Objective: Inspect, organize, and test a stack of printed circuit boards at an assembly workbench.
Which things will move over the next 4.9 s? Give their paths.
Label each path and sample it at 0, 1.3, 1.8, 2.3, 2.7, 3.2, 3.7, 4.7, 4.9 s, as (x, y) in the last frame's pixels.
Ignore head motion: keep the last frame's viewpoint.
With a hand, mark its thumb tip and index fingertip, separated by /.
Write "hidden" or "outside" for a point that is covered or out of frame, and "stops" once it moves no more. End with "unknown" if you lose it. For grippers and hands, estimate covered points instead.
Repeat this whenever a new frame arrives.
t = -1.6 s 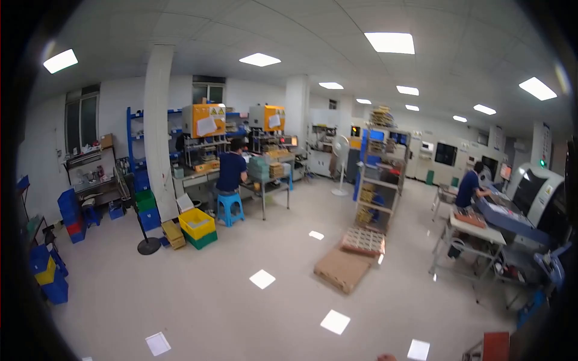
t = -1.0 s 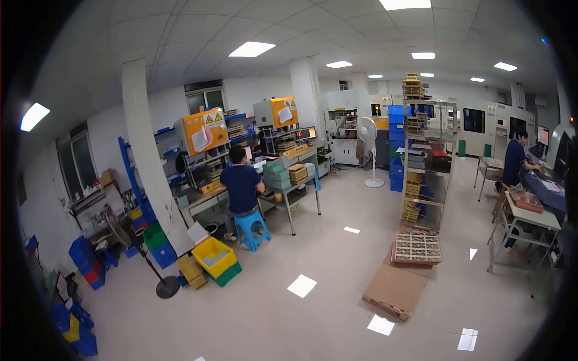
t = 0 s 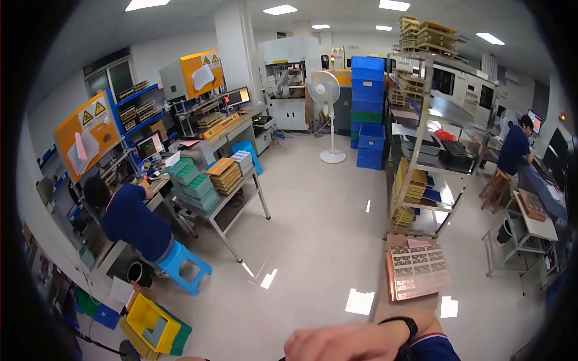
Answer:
left hand: outside (295, 84)/(302, 88) (279, 77)/(282, 75) (267, 123)/(264, 124) (257, 121)/(257, 124) (257, 112)/(256, 116) (259, 116)/(257, 117) (257, 104)/(256, 109) (258, 106)/(255, 111)
right hand: outside (320, 108)/(318, 114) (312, 116)/(310, 118) (287, 113)/(286, 115) (269, 110)/(269, 112) (262, 111)/(263, 113) (259, 110)/(260, 114) (261, 104)/(257, 108) (260, 102)/(255, 108)

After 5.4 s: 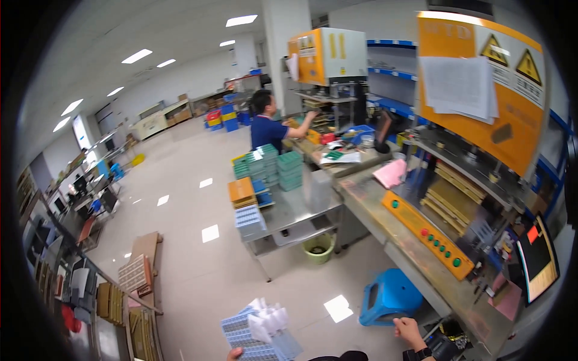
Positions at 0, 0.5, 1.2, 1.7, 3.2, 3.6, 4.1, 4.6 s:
stack of light blue circuit boards with paper tags: (257, 336) (153, 308) (120, 242) (130, 201) (126, 161) (122, 160) (113, 163) (109, 163)
left hand: (239, 345)/(250, 339) (151, 331)/(160, 328) (120, 260)/(126, 261) (129, 213)/(133, 215) (125, 168)/(127, 170) (120, 166)/(122, 167) (113, 169)/(115, 170) (109, 168)/(111, 169)
right hand: (395, 320)/(396, 329) (266, 273)/(272, 279) (211, 232)/(212, 233) (202, 197)/(202, 200) (166, 160)/(167, 162) (163, 164)/(163, 166) (140, 163)/(140, 164) (139, 163)/(140, 164)

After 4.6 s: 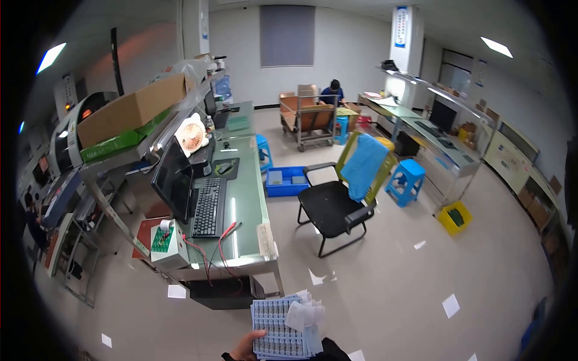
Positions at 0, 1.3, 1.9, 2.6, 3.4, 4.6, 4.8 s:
stack of light blue circuit boards with paper tags: (285, 328) (242, 199) (238, 197) stops
craft knife with yellow grip: hidden hidden hidden hidden hidden (214, 112) (230, 141)
black pen: hidden hidden hidden hidden hidden (213, 113) (230, 145)
left hand: (261, 331)/(274, 330) (240, 210)/(239, 213) (236, 211)/(237, 211) (236, 194)/(235, 196) (253, 188)/(252, 191) (247, 175)/(248, 176) (246, 183)/(249, 183)
right hand: outside (298, 152)/(296, 154) (263, 143)/(261, 147) (225, 122)/(225, 124) (203, 138)/(201, 139) (218, 113)/(217, 112) (233, 140)/(232, 141)

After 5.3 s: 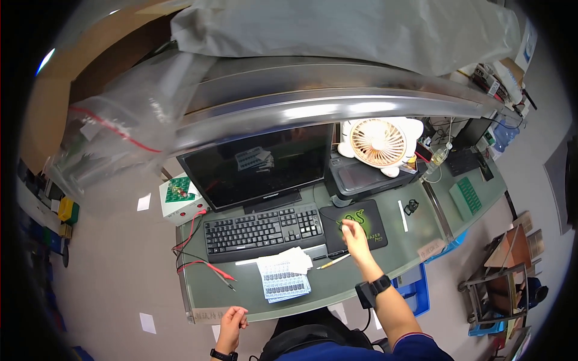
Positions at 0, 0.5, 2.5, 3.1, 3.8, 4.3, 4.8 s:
black pen: (335, 221) hidden (330, 259) stops
left hand: (242, 310)/(246, 313) (214, 332)/(220, 338) unknown
right hand: (343, 227)/(344, 220) (311, 192)/(297, 190) unknown

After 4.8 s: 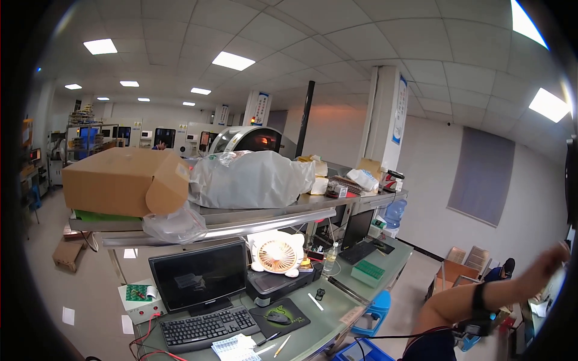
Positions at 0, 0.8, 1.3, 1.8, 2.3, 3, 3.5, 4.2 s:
left hand: (202, 339)/(200, 321) (148, 344)/(144, 326) (244, 308)/(251, 311) (221, 322)/(229, 335) (238, 343)/(240, 348) (228, 340)/(234, 344) (257, 356)/outside (296, 357)/outside

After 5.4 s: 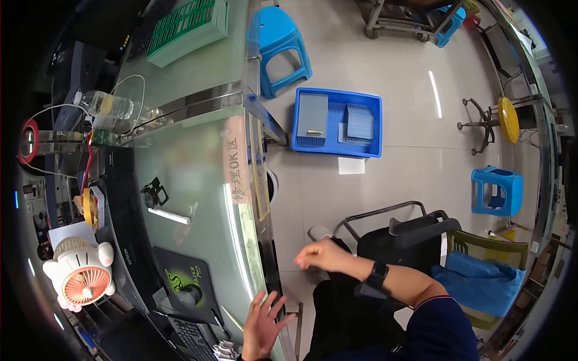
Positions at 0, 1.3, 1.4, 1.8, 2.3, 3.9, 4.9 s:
white and pink cat-shaped desk fan: (81, 275) (81, 275) (81, 275) (81, 275) (81, 275) (108, 217) (74, 143)
black and green armchair with blue cloth: (432, 255) (432, 255) (432, 255) hidden hidden hidden (409, 247)
left hand: (259, 308)/(268, 295) outside outside (320, 360)/(324, 356) (349, 356)/(353, 351) (327, 352)/(332, 345) (410, 312)/(408, 309)
right hand: (301, 259)/(299, 261) (329, 241)/(332, 245) (303, 283)/(303, 285) (164, 302)/(169, 299) (166, 279)/(163, 281) (125, 242)/(114, 219) (400, 219)/(412, 211)

